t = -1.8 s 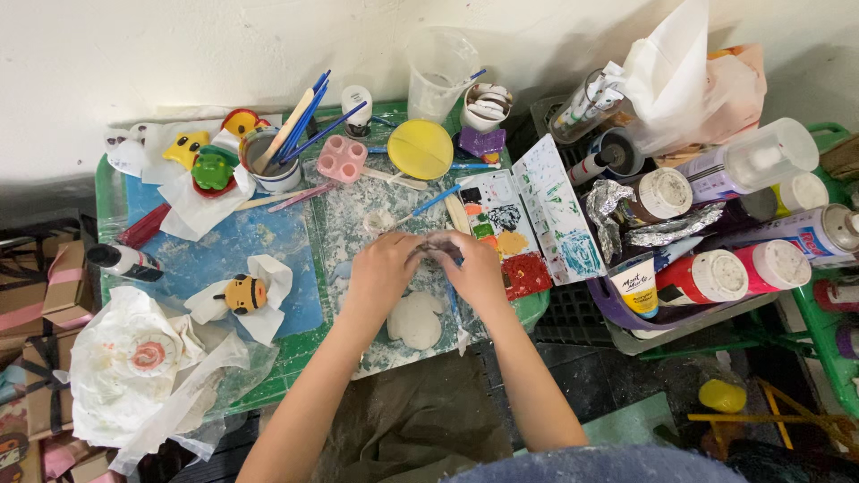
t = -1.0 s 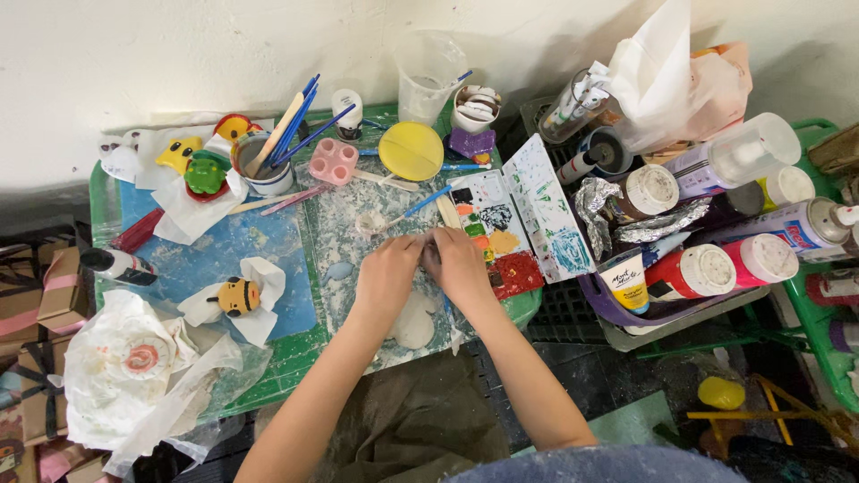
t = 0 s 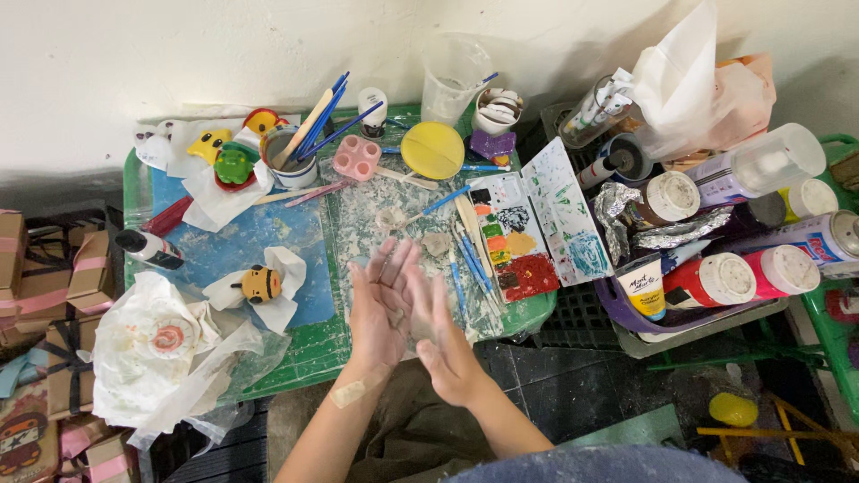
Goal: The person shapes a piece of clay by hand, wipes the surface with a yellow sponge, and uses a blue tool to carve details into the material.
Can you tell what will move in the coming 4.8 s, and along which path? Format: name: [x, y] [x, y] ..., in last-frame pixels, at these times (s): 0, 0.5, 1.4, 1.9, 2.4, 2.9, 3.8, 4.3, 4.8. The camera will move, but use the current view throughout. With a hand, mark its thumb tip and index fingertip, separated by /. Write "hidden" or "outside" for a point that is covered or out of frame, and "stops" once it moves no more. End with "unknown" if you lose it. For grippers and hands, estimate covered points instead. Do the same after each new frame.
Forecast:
small rolled piece of gray clay: [407, 319] hidden hidden [407, 298] [444, 309] [445, 305] [438, 296] stops
left hand: [352, 266]/[395, 241] [384, 353]/[424, 258] [358, 310]/[422, 236] [326, 275]/[404, 224] [438, 317]/[443, 299] [443, 313]/[451, 297] [424, 297]/[428, 289] [425, 296]/[419, 288] [424, 293]/[416, 286]
right hand: [423, 342]/[442, 269] [475, 306]/[473, 227] [454, 234]/[473, 193] [412, 316]/[426, 297] [456, 319]/[457, 306] [458, 315]/[462, 307] [458, 317]/[449, 306] stops

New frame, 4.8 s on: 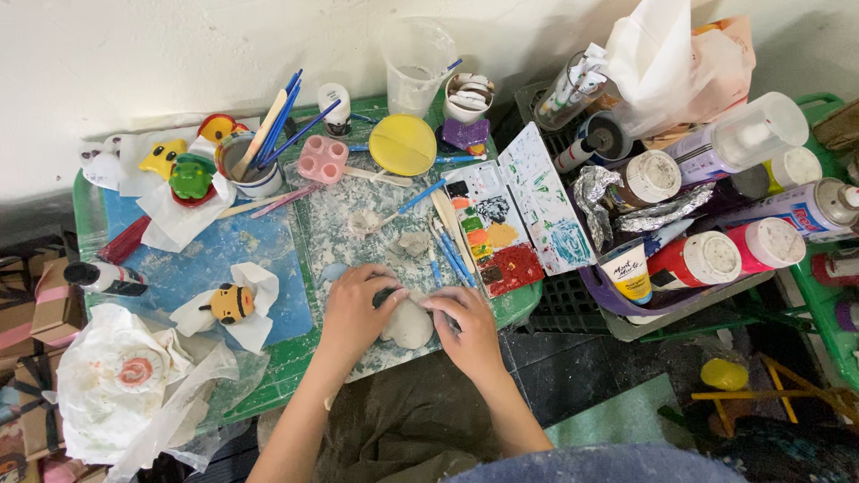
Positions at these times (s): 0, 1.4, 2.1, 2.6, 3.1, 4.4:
blue sculpting tool with white tips: [438, 276] [438, 276] [438, 276] [438, 276] [438, 276] [490, 279]
left hand: [403, 295]/[395, 287] [413, 339]/[402, 298] [416, 341]/[398, 296] [426, 372]/[396, 294] [420, 356]/[393, 295] [419, 362]/[391, 297]
right hand: [435, 312]/[426, 303] [427, 314]/[421, 293] [423, 329]/[416, 304] [417, 336]/[412, 307] [427, 333]/[415, 318] [489, 258]/[489, 275]

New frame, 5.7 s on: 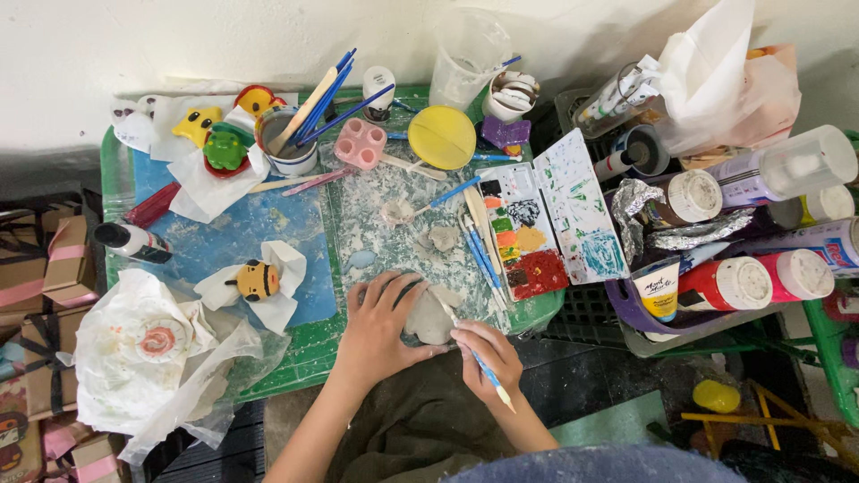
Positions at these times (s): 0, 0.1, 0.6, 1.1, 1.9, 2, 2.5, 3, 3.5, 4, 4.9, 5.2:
blue sculpting tool with white tips: [481, 360] [474, 357] [467, 355] [458, 366] [505, 304] [500, 300] [498, 307] [499, 308] [500, 316] [499, 318] [501, 314] [515, 318]
right hand: [461, 336]/[459, 329] [458, 333]/[452, 325] [451, 337]/[447, 330] [445, 346]/[438, 338] [488, 300]/[495, 298] [481, 297]/[487, 296] [477, 302]/[484, 301] [480, 299]/[487, 304] [482, 311]/[494, 311] [478, 314]/[490, 313] [484, 309]/[491, 308] [500, 310]/[508, 312]

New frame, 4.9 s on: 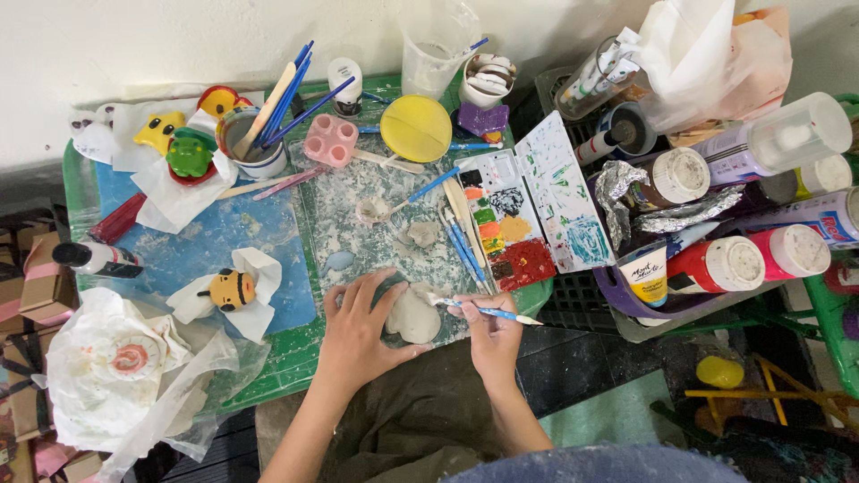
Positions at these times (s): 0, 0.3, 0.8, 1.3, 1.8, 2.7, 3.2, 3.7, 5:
blue sculpting tool with white tips: [486, 310] [501, 313] [500, 303] [495, 298] [456, 353] [463, 341] [496, 347] [507, 322] [502, 314]
right hand: [468, 306]/[475, 304] [485, 306]/[493, 307] [482, 297]/[490, 298] [475, 291]/[484, 292] [434, 334]/[444, 338] [443, 320]/[450, 323] [480, 338]/[494, 340] [491, 318]/[499, 312] [488, 310]/[493, 304]

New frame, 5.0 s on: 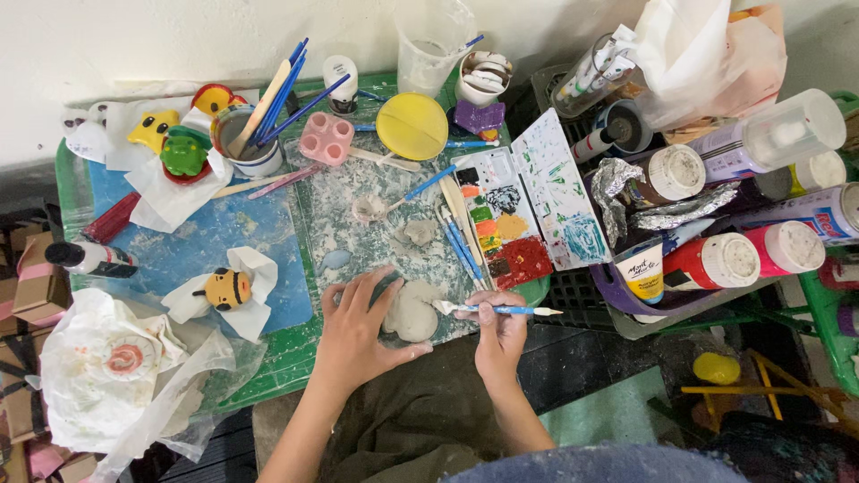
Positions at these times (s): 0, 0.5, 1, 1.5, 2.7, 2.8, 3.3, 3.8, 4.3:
blue sculpting tool with white tips: [499, 310] [502, 313] [493, 312] [490, 308] [489, 320] [491, 316] [493, 318] [475, 350] [475, 347]
left hand: [426, 353]/[395, 284] [409, 317]/[407, 288] [419, 314]/[415, 304] [378, 303]/[370, 291] [415, 342]/[393, 291] stops
right hand: [485, 306]/[491, 300] [493, 311]/[498, 303] [482, 312]/[485, 305] [480, 309]/[484, 301] [477, 315]/[485, 315] [482, 310]/[485, 311] [478, 314]/[488, 312] [458, 337]/[466, 339] [459, 335]/[467, 336]

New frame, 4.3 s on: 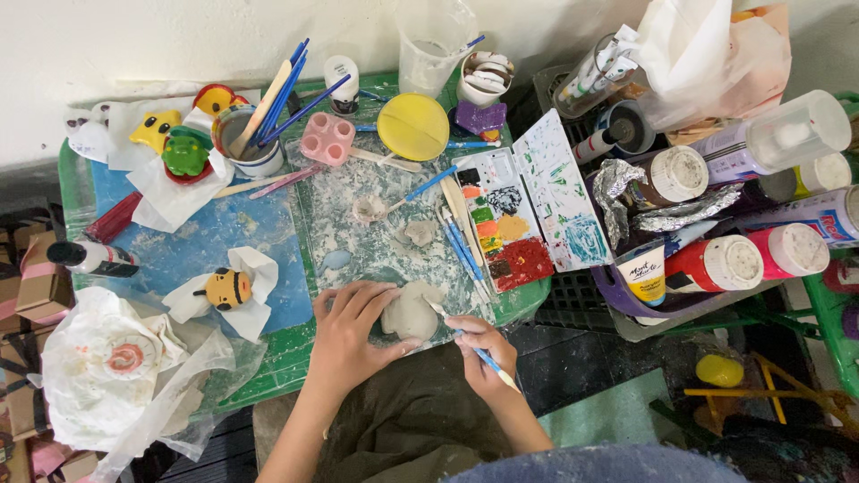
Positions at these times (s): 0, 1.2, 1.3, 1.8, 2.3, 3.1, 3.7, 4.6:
blue sculpting tool with white tips: [476, 349] [477, 356] [481, 342] [484, 336] [489, 330] [465, 321] [473, 331] [491, 339]
left hand: [416, 344]/[396, 292] [417, 346]/[390, 284] [420, 357]/[382, 279] [412, 354]/[372, 272] [412, 353]/[368, 270] [387, 342]/[368, 298] [387, 342]/[372, 308] [387, 342]/[370, 310]
right hand: [460, 337]/[468, 337] [463, 350]/[472, 348] [467, 332]/[478, 334] [476, 321]/[467, 328] [493, 314]/[475, 331] [467, 311]/[454, 321] [480, 320]/[459, 332] [512, 322]/[486, 343]

